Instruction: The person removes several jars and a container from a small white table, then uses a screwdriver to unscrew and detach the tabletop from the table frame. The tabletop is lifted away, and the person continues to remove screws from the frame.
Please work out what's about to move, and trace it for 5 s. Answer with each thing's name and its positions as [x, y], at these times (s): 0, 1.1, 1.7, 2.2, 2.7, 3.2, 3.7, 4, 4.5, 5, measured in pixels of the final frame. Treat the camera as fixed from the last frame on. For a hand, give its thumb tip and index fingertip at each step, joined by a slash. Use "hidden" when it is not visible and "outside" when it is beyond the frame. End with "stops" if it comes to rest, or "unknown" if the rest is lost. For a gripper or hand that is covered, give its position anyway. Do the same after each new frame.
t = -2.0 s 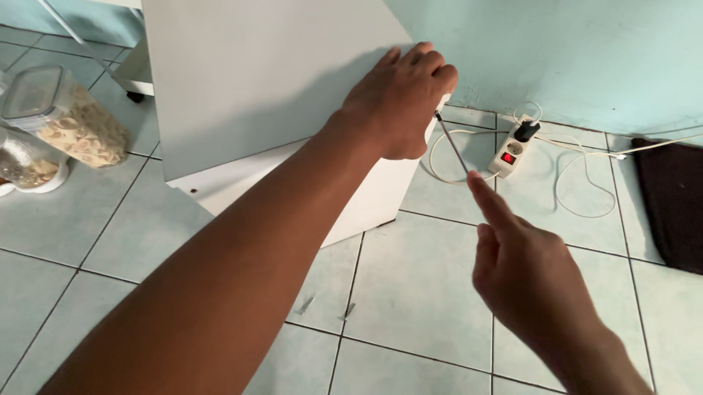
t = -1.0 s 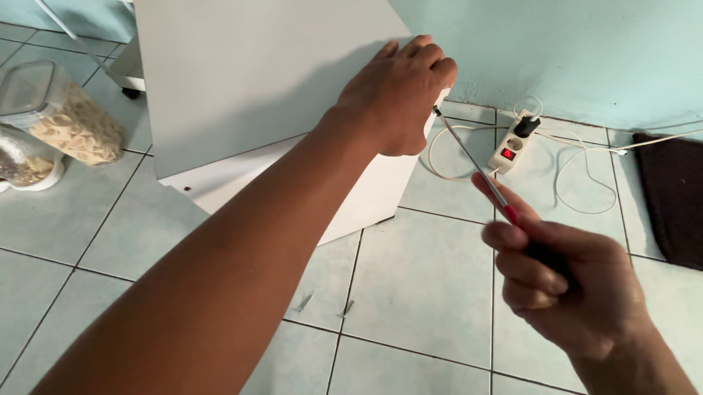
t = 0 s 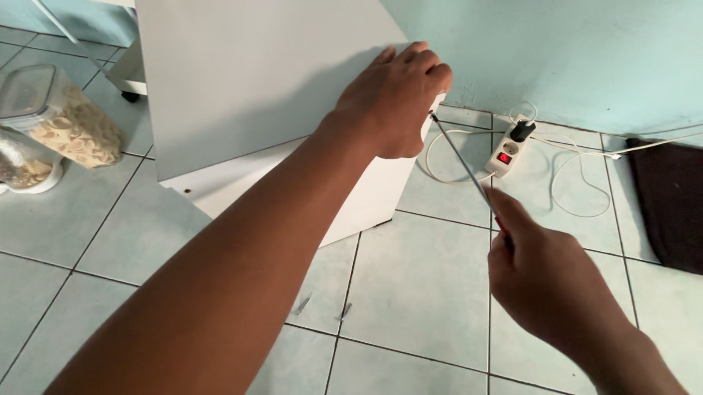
screwdriver with red and black handle: [498, 218] [497, 215] [507, 208] [508, 213] [509, 213] [497, 221] [507, 223] [514, 218] [511, 223] [517, 216]
left hand: [407, 133]/[439, 86] [404, 131]/[438, 88] [405, 130]/[438, 85] [408, 131]/[439, 87] [410, 128]/[440, 86] [411, 133]/[439, 86] [411, 132]/[440, 88] [411, 138]/[438, 90] [427, 139]/[442, 114] [433, 126]/[442, 121]
right hand: [501, 249]/[498, 216] [500, 236]/[479, 209] [517, 237]/[485, 213] [531, 223]/[496, 216] [518, 244]/[504, 204] [502, 236]/[505, 218] [515, 247]/[522, 252] [522, 236]/[540, 245] [512, 243]/[536, 247] [533, 234]/[542, 246]

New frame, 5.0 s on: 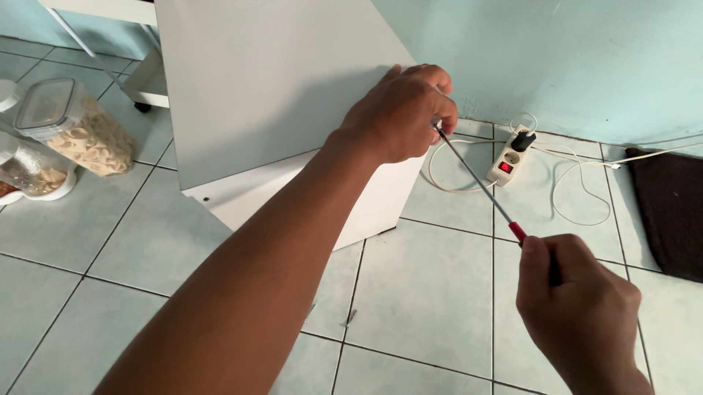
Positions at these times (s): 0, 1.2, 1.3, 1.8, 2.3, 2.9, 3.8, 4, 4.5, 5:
screwdriver with red and black handle: [514, 227] [517, 216] [518, 215] [516, 215] [512, 214] [520, 214] [526, 214] [506, 230] [518, 226] [516, 223]
left hand: [433, 140]/[442, 136] [481, 159]/[486, 172] [482, 159]/[488, 171] [472, 164]/[482, 169] [433, 120]/[428, 129] [428, 120]/[436, 122] [435, 118]/[439, 123] [434, 118]/[445, 121] [439, 115]/[453, 111] [431, 122]/[437, 124]
right hand: [530, 244]/[538, 256] [527, 241]/[551, 237] [543, 244]/[557, 244] [553, 257]/[566, 256] [532, 268]/[536, 262] [537, 262]/[535, 253] [549, 255]/[568, 243] [529, 263]/[527, 240] [517, 244]/[524, 226] [527, 234]/[533, 224]

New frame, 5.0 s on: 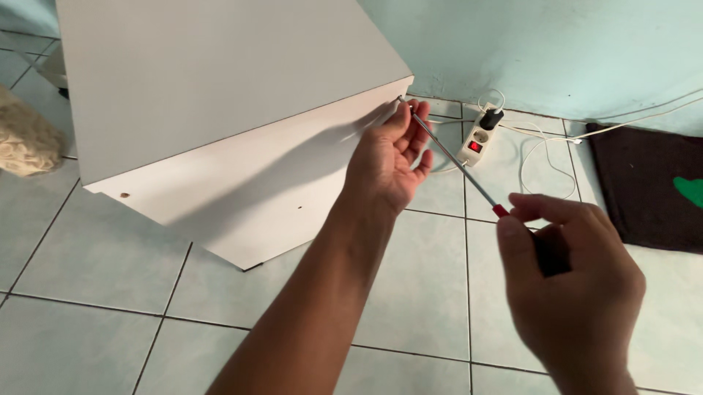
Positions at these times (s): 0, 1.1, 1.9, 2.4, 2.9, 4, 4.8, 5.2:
screwdriver with red and black handle: [499, 210] [494, 216] [513, 218] [513, 219] [506, 216] [443, 269] [411, 225] [350, 183]
small white table: [242, 111] [242, 111] [242, 111] [242, 111] [242, 111] [242, 111] [249, 80] [227, 59]
silver screw: [404, 102] [411, 100] [410, 96] [416, 104] [413, 104] [292, 287] [268, 314] [268, 314]
left hand: [406, 102]/[413, 105] [412, 107]/[424, 106] [411, 102]/[414, 110] [408, 104]/[425, 111] [413, 102]/[415, 107] [291, 295]/[291, 298] [170, 190]/[166, 176] [218, 178]/[204, 196]
right hand: [511, 221]/[516, 210] [501, 239]/[523, 233] [511, 243]/[534, 222] [510, 243]/[521, 225] [502, 240]/[512, 222] [434, 270]/[458, 294] [402, 223]/[420, 246] [335, 189]/[357, 146]

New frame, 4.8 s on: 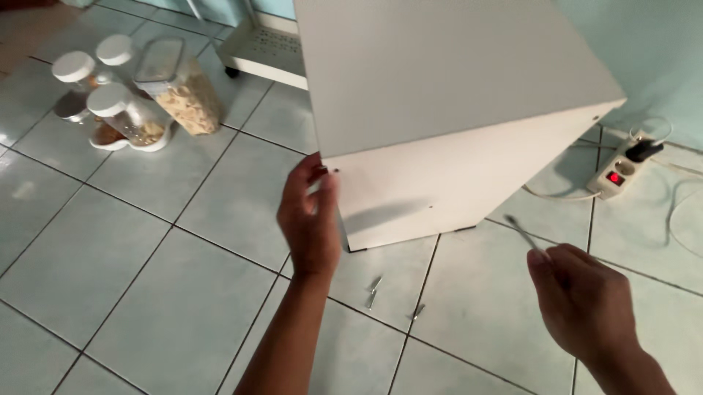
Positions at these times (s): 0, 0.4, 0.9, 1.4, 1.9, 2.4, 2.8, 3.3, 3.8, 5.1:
screwdriver with red and black handle: [544, 257] [495, 206] [608, 236] [602, 271] [653, 229] [652, 190] [649, 150] [589, 146] [596, 137] [659, 31]
small white table: [445, 104] [451, 90] [479, 119] [465, 119] [448, 108] [417, 96] [425, 96] [443, 90] [445, 95] [458, 116]
left hand: [326, 182]/[319, 167] [378, 182]/[358, 195] [546, 280]/[520, 266] [321, 115]/[286, 80] [292, 104]/[286, 104] [275, 185]/[259, 185] [324, 228]/[309, 231] [391, 236]/[376, 244] [404, 247]/[393, 247] [388, 119]/[294, 103]
right hand: [535, 253]/[549, 282] [481, 210]/[509, 169] [521, 254]/[630, 198] [518, 267]/[636, 197] [567, 227]/[641, 176] [593, 177]/[611, 180] [605, 136]/[643, 106] [511, 128]/[560, 113] [534, 121]/[560, 110] [605, 46]/[607, 32]

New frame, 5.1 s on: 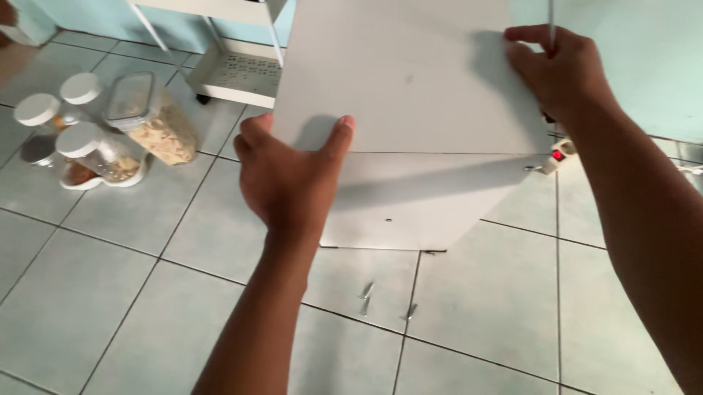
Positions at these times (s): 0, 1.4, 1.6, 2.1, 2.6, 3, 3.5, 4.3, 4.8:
screwdriver with red and black handle: [551, 39] [581, 284] [578, 286] [580, 290] [606, 287] [592, 280] [627, 281] [603, 269] [608, 272]
small white table: [406, 118] [435, 124] stops
silver screw: [529, 169] [529, 169] [537, 156] [542, 154] [545, 155] [543, 154] [550, 153] [540, 151] [538, 151]
left hand: [347, 125]/[265, 120] [568, 188]/[556, 194] [564, 188]/[556, 196] [567, 182]/[564, 195] [563, 179]/[566, 193] [575, 181]/[570, 190] [572, 175]/[559, 179] [537, 145]/[534, 108] [533, 145]/[530, 109]
right hand: [515, 54]/[516, 43] [584, 292]/[557, 269] [582, 293]/[554, 270] [606, 295]/[549, 280] [625, 302]/[562, 258] [601, 291]/[558, 271] [659, 303]/[594, 252] [610, 286]/[573, 253] [627, 284]/[580, 236]

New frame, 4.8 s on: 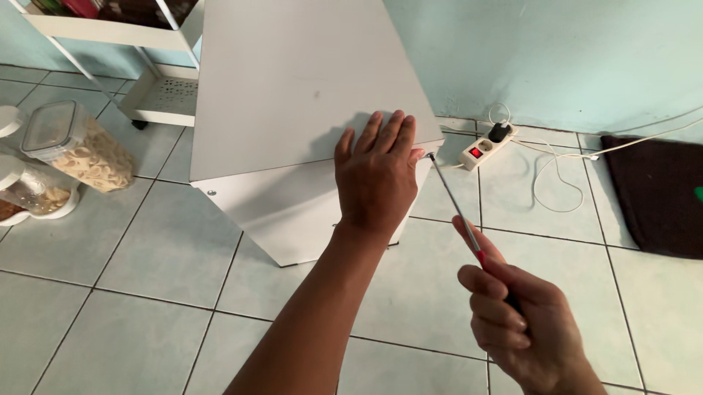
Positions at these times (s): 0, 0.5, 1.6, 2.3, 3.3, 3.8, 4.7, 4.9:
left hand: [418, 151]/[409, 119] [415, 148]/[406, 117] [465, 191]/[465, 207] [458, 187]/[467, 201] [448, 189]/[469, 193] [460, 186]/[466, 195] [456, 183]/[462, 192] [456, 184]/[460, 190]
right hand: [492, 264]/[461, 227] [487, 270]/[457, 242] [505, 283]/[468, 294] [508, 289]/[471, 294] [514, 285]/[475, 295] [497, 284]/[482, 296] [476, 295]/[482, 264] [478, 294]/[480, 257]

